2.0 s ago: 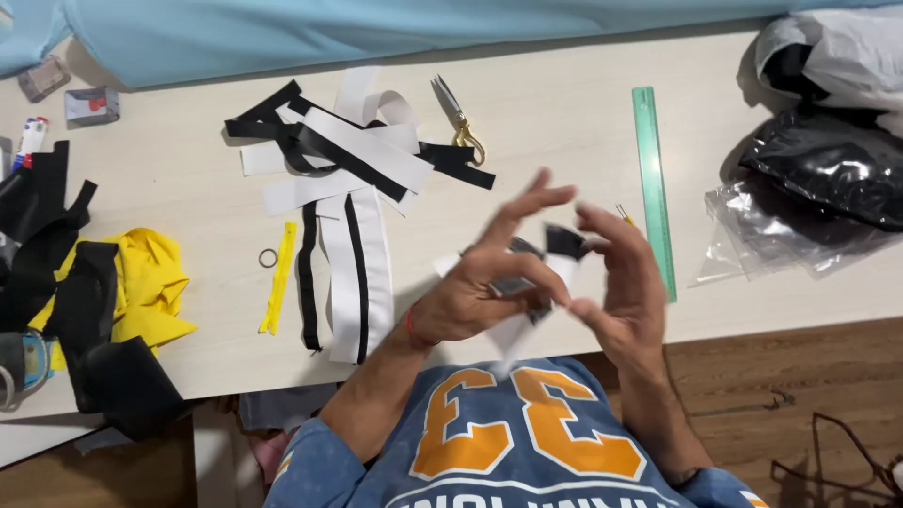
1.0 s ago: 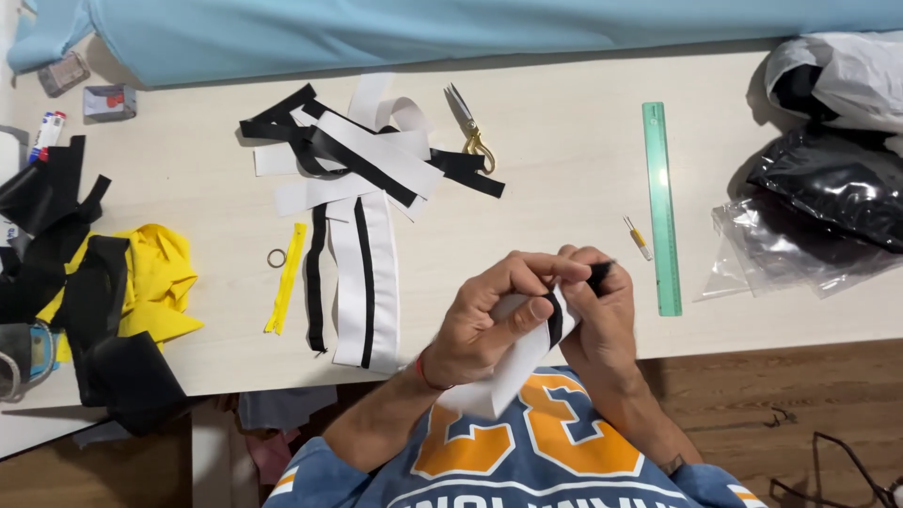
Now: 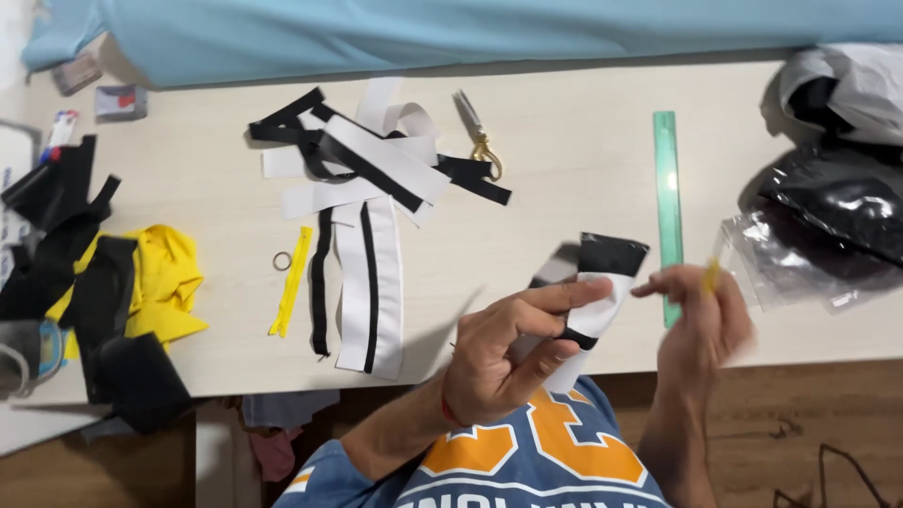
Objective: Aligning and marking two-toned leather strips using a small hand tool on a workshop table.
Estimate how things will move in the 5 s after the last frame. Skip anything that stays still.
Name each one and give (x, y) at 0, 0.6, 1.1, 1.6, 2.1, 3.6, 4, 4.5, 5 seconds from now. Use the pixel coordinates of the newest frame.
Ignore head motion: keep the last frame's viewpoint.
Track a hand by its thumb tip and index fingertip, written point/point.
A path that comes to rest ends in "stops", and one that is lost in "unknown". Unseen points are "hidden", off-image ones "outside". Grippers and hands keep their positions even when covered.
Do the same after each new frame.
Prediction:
white leather panel with two black stripes: (586, 296) (546, 264) (582, 264) (560, 247) (565, 255) (587, 265) (580, 303) (559, 292) (545, 261)
yellow-handled seam ripper: (711, 275) (615, 398) (621, 396) (603, 376) (591, 348) (699, 282) (748, 257) (756, 223) (675, 301)
left hand: (568, 351)/(560, 342) (579, 361)/(562, 355) (579, 352)/(561, 357) (585, 344)/(549, 354) (575, 326)/(534, 335) (559, 302)/(541, 301) (556, 301)/(556, 298) (568, 315)/(549, 295) (528, 289)/(493, 308)
right hand: (692, 271)/(665, 285) (621, 423)/(641, 441) (629, 424)/(644, 439) (603, 404)/(621, 416) (602, 378)/(585, 362) (670, 303)/(664, 301) (597, 292)/(690, 278) (613, 259)/(704, 246) (698, 299)/(656, 304)

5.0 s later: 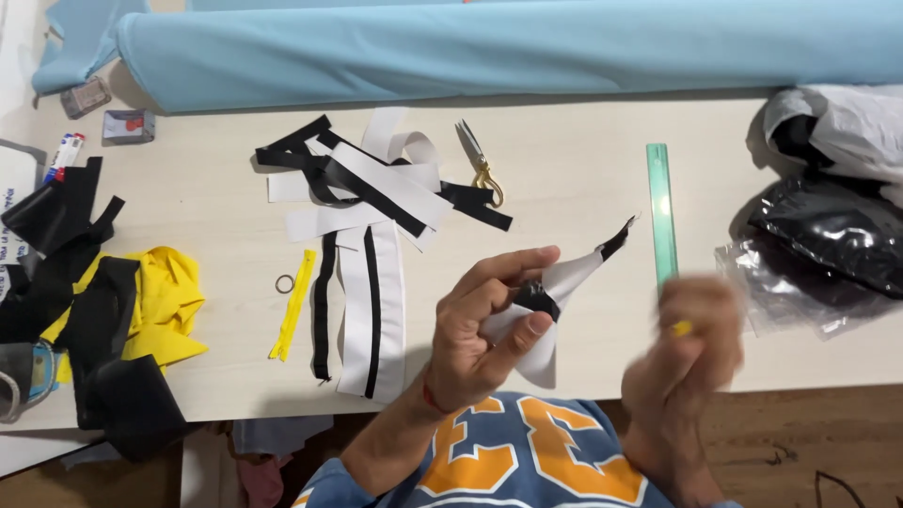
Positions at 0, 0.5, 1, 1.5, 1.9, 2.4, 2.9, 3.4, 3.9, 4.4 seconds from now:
white leather panel with two black stripes: (556, 289) (561, 263) (573, 252) (550, 287) (550, 315) (546, 313) (551, 306) (562, 288) (567, 247) (566, 247)
yellow-handled seam ripper: (681, 329) (584, 323) (578, 294) (566, 247) (521, 264) (526, 278) (520, 289) (556, 300) (555, 338) (552, 338)
left hand: (541, 315)/(505, 334) (553, 300)/(537, 306) (564, 305)/(570, 281) (536, 256)/(536, 261) (506, 273)/(494, 277) (507, 282)/(502, 279) (512, 283)/(496, 283) (514, 328)/(491, 294) (537, 328)/(529, 319) (539, 319)/(531, 313)
right hand: (702, 327)/(661, 331) (596, 334)/(588, 347) (582, 311)/(579, 301) (572, 257)/(557, 245) (521, 269)/(518, 252) (522, 280)/(530, 291) (518, 292)/(531, 305) (557, 309)/(558, 286) (555, 342)/(545, 337) (549, 339)/(552, 354)

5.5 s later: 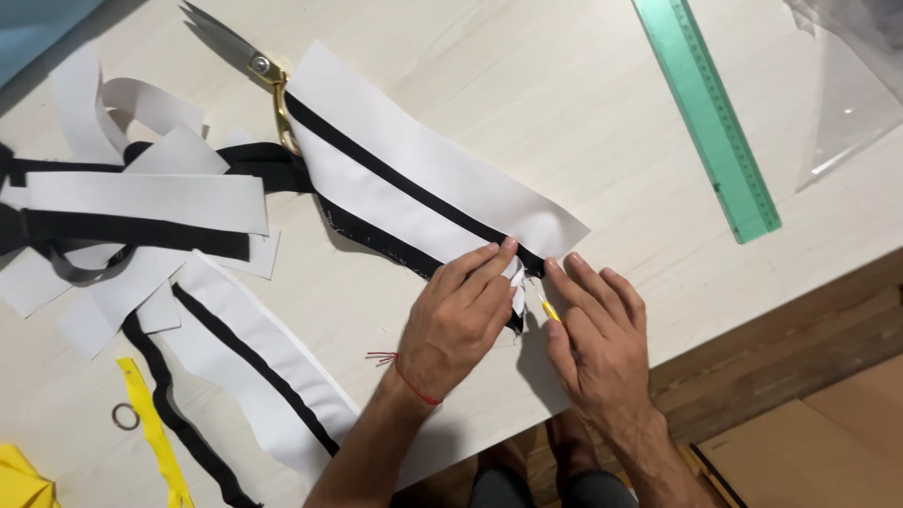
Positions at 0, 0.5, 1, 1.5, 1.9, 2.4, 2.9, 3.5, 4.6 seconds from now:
yellow-handled seam ripper: (547, 309) (543, 301) (546, 306) (538, 296) (538, 294) (536, 291) (539, 293) (541, 295) (531, 297)
left hand: (516, 286)/(510, 285) (518, 288)/(509, 294) (515, 287)/(503, 290) (495, 287)/(484, 292) (494, 287)/(488, 292) (503, 295)/(489, 304) (496, 285)/(487, 293) (492, 284)/(484, 295) (485, 303)/(472, 315)
right hand: (552, 318)/(558, 334) (542, 306)/(557, 329) (540, 314)/(556, 329) (531, 307)/(547, 316) (532, 303)/(550, 314) (526, 298)/(547, 308) (532, 305)/(547, 311) (537, 308)/(551, 313) (529, 306)/(549, 322)

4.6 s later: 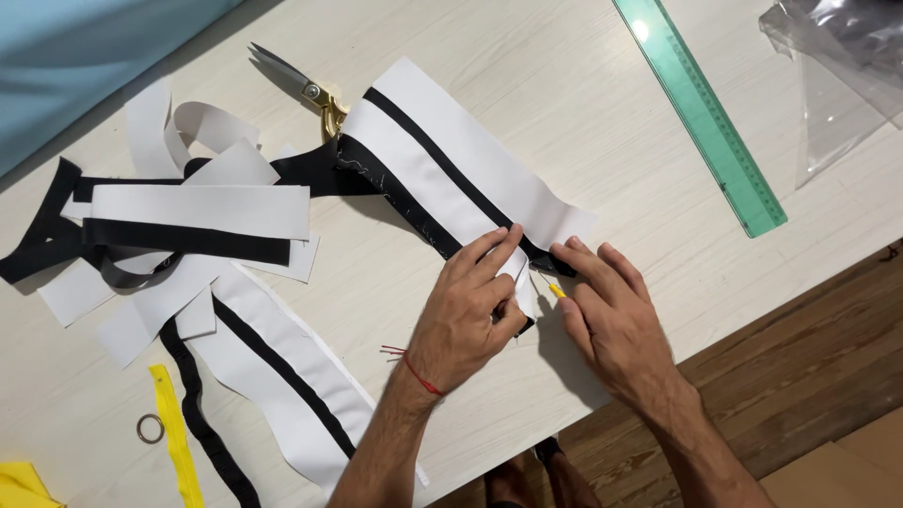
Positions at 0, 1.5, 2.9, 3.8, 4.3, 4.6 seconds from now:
yellow-handled seam ripper: (556, 291) (547, 289) (538, 284) (534, 266) (547, 283) (533, 287)
left hand: (512, 299)/(499, 311) (528, 274)/(512, 280) (519, 272)/(512, 280) (520, 279)/(515, 289) (499, 274)/(497, 276) (498, 269)/(502, 261)
right hand: (555, 297)/(574, 317) (536, 297)/(561, 307) (528, 292)/(550, 302) (524, 272)/(541, 278) (538, 291)/(554, 297) (523, 292)/(541, 301)

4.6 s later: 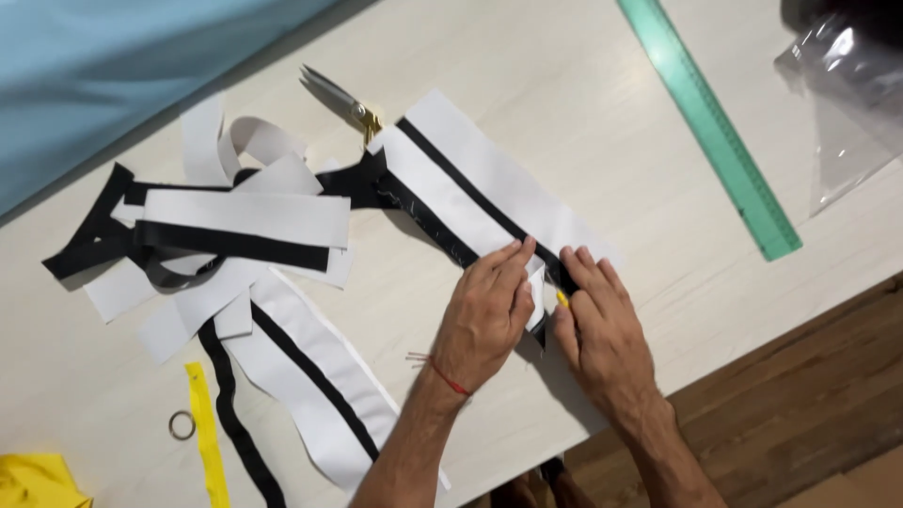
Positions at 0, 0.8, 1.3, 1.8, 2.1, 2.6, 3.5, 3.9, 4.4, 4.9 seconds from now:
white leather panel with two black stripes: (480, 205) (483, 197) (484, 200) (484, 200) (485, 200) (484, 201) (551, 252) (545, 251) (542, 237) (556, 222)
yellow-handled seam ripper: (560, 298) (564, 284) (564, 295) (565, 294) (563, 284) (562, 292) (661, 283) (661, 286) (683, 293) (683, 324)
gold-handled scissors: (360, 113) (360, 113) (360, 113) (360, 113) (360, 113) (360, 113) (374, 108) outside hidden hidden
left hand: (529, 279)/(531, 272) (534, 283)/(530, 292) (533, 281)/(531, 291) (533, 282)/(528, 295) (535, 291)/(526, 302) (528, 290)/(522, 303) (344, 99)/(356, 90) outside (631, 308)/(596, 308) (602, 332)/(582, 298)
right hand: (552, 302)/(567, 312) (555, 291)/(567, 303) (559, 300)/(571, 312) (557, 300)/(570, 311) (554, 291)/(567, 301) (557, 301)/(573, 315) (659, 294)/(651, 299) (661, 295)/(652, 298) (689, 298)/(657, 300) (690, 332)/(655, 337)

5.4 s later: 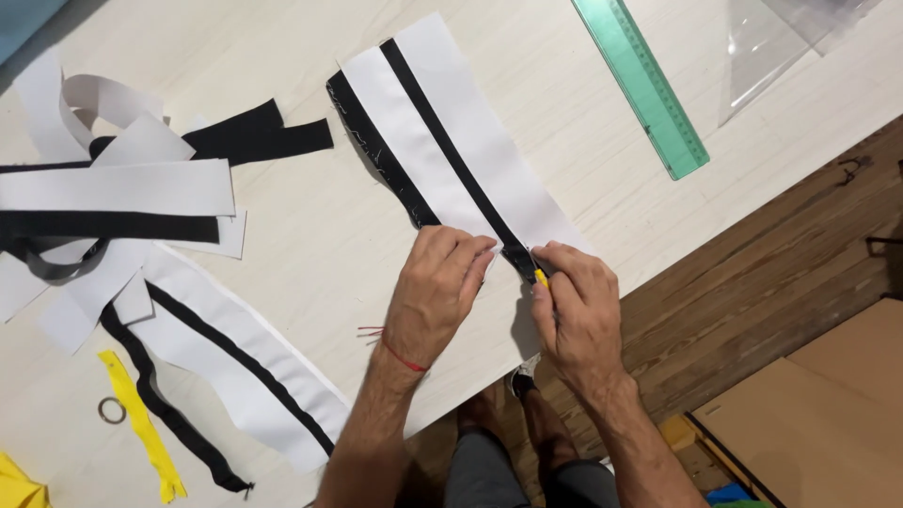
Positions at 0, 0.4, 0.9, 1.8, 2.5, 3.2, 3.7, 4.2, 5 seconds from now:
white leather panel with two black stripes: (444, 152) (445, 187) (708, 395) hidden hidden hidden hidden outside (331, 369)
yellow-handled seam ripper: (540, 277) (550, 298) outside hidden hidden hidden outside outside (634, 388)
left hand: (497, 256)/(495, 248) (506, 274)/(512, 269) outside/(746, 481) unknown
right hand: (531, 286)/(542, 299) (556, 305)/(545, 302) (821, 437)/outside unknown

